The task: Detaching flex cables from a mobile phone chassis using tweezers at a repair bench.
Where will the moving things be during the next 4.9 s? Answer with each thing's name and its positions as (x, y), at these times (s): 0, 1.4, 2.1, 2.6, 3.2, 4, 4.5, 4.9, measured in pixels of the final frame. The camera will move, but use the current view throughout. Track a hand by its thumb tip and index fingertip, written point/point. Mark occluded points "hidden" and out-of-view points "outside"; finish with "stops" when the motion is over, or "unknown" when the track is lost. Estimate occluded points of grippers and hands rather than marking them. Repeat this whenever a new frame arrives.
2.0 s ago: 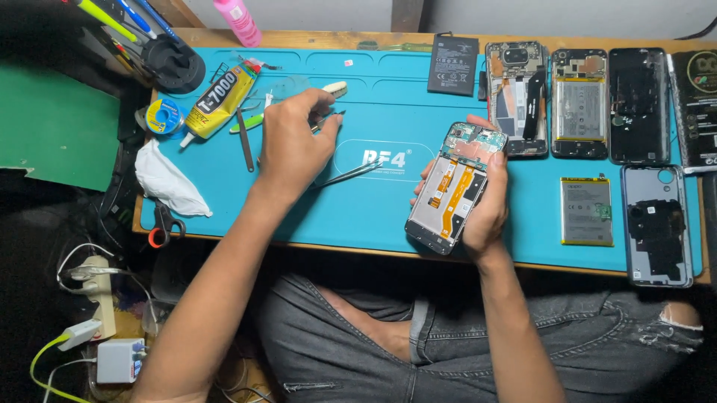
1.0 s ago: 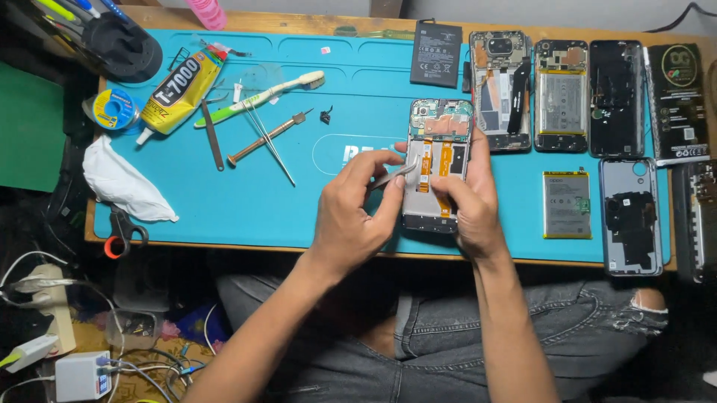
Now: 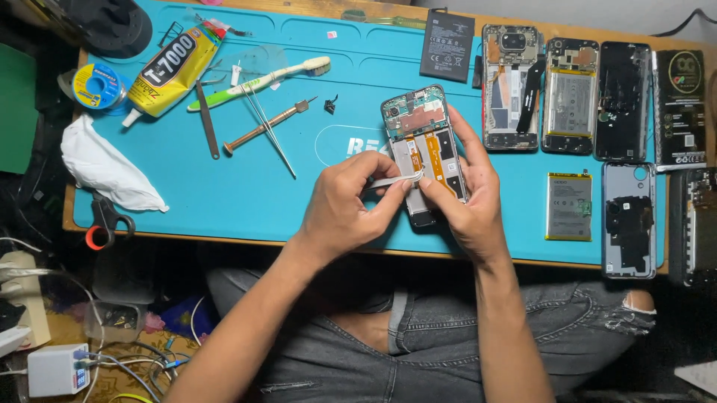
curved metal tweezers: (394, 180) (392, 177) (394, 175) (394, 176) (385, 171) (374, 145) (313, 91) (342, 101)
left hand: (403, 179)/(394, 181) (405, 177)/(392, 181) (406, 175)/(392, 181) (406, 176)/(393, 182) (414, 179)/(400, 159) (395, 142)/(390, 142) (326, 97)/(324, 66) (315, 116)/(336, 99)

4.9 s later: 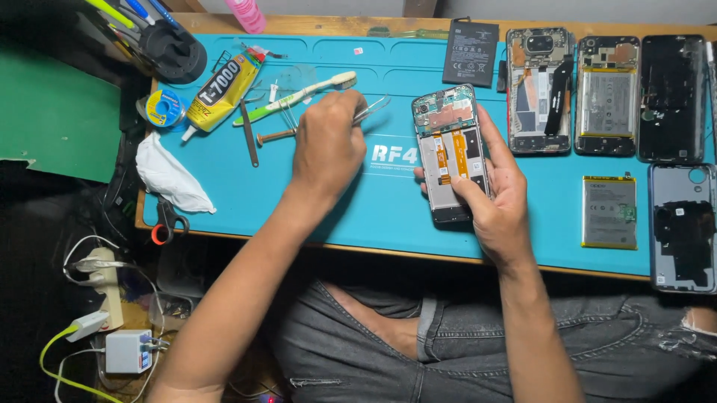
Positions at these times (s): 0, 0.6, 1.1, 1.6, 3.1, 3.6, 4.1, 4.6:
curved metal tweezers: (366, 111) (333, 109) (400, 172) (414, 177) (414, 177) (408, 167) (426, 162) (409, 151)
left hand: (341, 126)/(360, 109) (352, 114)/(349, 108) (413, 171)/(412, 170) (429, 178)/(416, 183) (427, 174)/(413, 180) (425, 171)/(420, 161) (437, 164)/(437, 160) (424, 145)/(425, 144)
right hand: (451, 176)/(481, 107) (452, 177)/(478, 109) (457, 176)/(480, 114) (442, 175)/(474, 113) (441, 172)/(471, 112) (444, 177)/(469, 111) (451, 181)/(470, 110) (452, 183)/(469, 117)

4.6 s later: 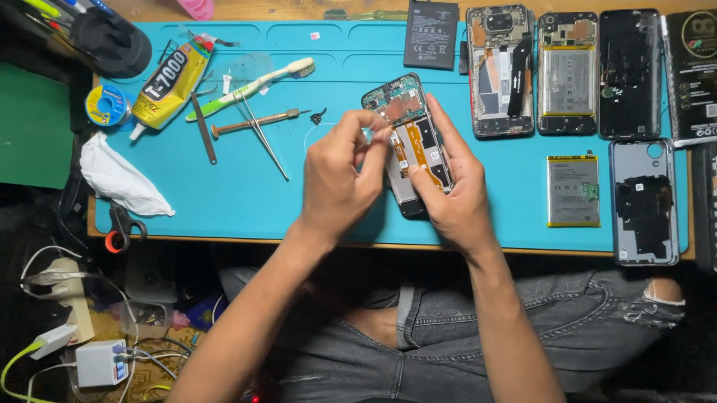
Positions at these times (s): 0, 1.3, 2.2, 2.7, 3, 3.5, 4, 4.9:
curved metal tweezers: (367, 140) (286, 121) (377, 167) (375, 168) (376, 167) (378, 164) (381, 166) (387, 164)
left hand: (382, 134)/(383, 132) (312, 116)/(301, 136) (389, 166)/(380, 171) (387, 164)/(378, 170) (388, 162)/(378, 171) (389, 160)/(379, 168) (392, 163)/(383, 170) (399, 161)/(389, 169)
right hand: (416, 171)/(428, 102) (407, 162)/(434, 94) (408, 161)/(437, 98) (407, 160)/(436, 98) (407, 158)/(436, 99) (409, 155)/(437, 100) (415, 158)/(442, 102) (419, 153)/(453, 104)

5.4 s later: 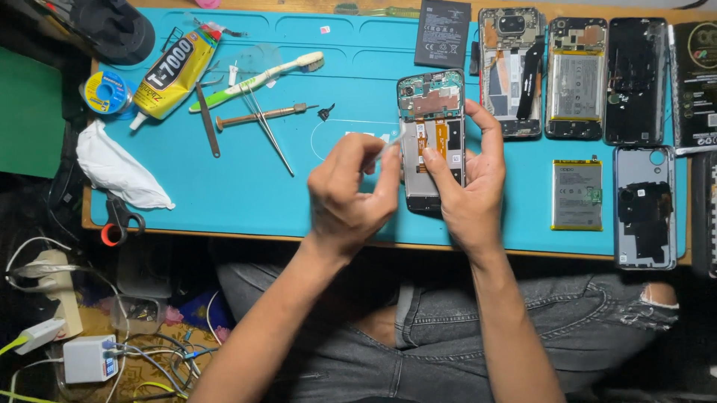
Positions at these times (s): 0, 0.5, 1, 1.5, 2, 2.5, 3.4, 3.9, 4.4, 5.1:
opened phone chassis with orange flex cables: (432, 140) (428, 142) (423, 143) (429, 143) (430, 145) (432, 146) (434, 132) (433, 121) (420, 106) (425, 105)
curved metal tweezers: (384, 150) (405, 144) (402, 130) (369, 120) (314, 102) (310, 104) (301, 113) (384, 147) (394, 167) (400, 161)
small brass screwdriver: (262, 115) (262, 115) (262, 115) (262, 115) (262, 115) (262, 115) (238, 118) (258, 117) stops
left hand: (390, 146)/(387, 157) (423, 146)/(417, 139) (408, 131)/(406, 131) (370, 126)/(370, 127) (325, 117)/(320, 99) (305, 110)/(313, 112) (323, 113)/(309, 114) (391, 152)/(397, 139) (399, 169)/(392, 167) (576, 375)/(556, 350)
right hand: (431, 148)/(467, 98) (431, 156)/(459, 102) (428, 161)/(451, 105) (427, 161)/(455, 103) (428, 162)/(457, 102) (429, 165)/(457, 105) (431, 173)/(460, 103) (431, 176)/(465, 99) (430, 166)/(452, 98) (433, 164)/(463, 96)

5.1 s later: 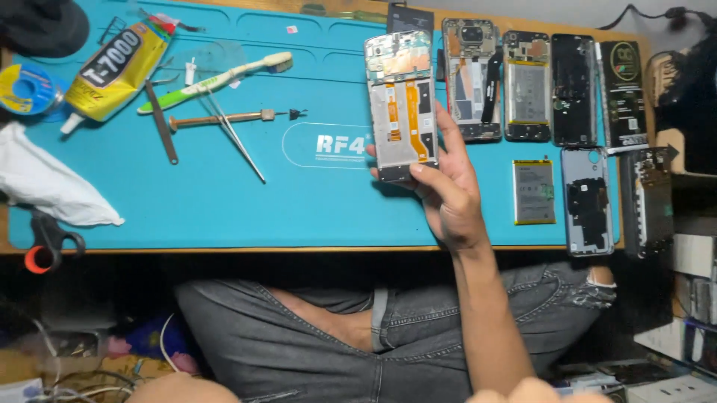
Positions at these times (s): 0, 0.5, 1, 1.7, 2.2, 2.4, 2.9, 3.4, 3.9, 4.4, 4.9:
opened phone chassis with orange flex cables: (402, 107) (403, 103) (383, 111) (383, 109) (374, 110) (373, 109) (377, 108) (371, 108) stops
left hand: (578, 360)/(558, 339) (394, 161)/(390, 165) (398, 169)/(390, 172) (393, 168)/(389, 169) (390, 168)/(383, 170) (391, 165)/(383, 167) stops
right hand: (413, 166)/(436, 100) (418, 159)/(435, 97) (410, 170)/(412, 105) (409, 167)/(408, 97) (408, 164)/(405, 100) (406, 162)/(403, 104) (408, 160)/(407, 99) stops

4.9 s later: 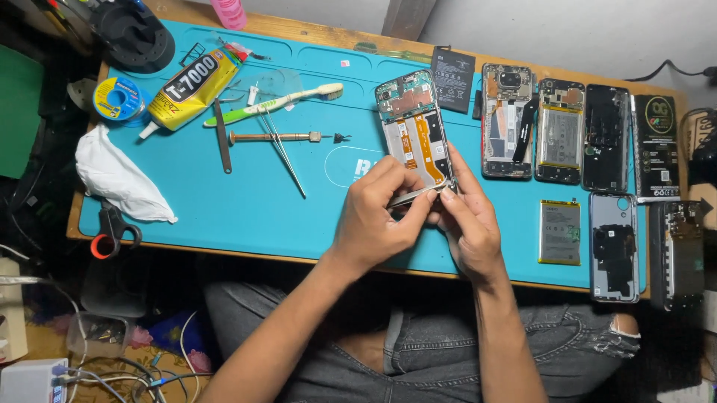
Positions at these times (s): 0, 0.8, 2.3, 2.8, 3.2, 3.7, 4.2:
opened phone chassis with orange flex cables: (416, 138) (404, 140) (485, 163) (500, 166) (510, 163) (495, 161) (493, 161)
curved metal tweezers: (417, 194) (418, 192) (469, 222) (473, 228) (479, 229) (465, 226) (473, 222)
left hand: (429, 191)/(419, 194) (429, 191)/(422, 192) (483, 223)/(469, 223) (481, 228)/(468, 232) (491, 229)/(477, 234) (480, 221)/(465, 226) (487, 224)/(470, 222)
right hand: (446, 186)/(447, 138) (440, 185)/(440, 139) (517, 180)/(471, 151) (528, 186)/(482, 155) (531, 184)/(488, 153) (523, 182)/(475, 155) (517, 180)/(477, 152)

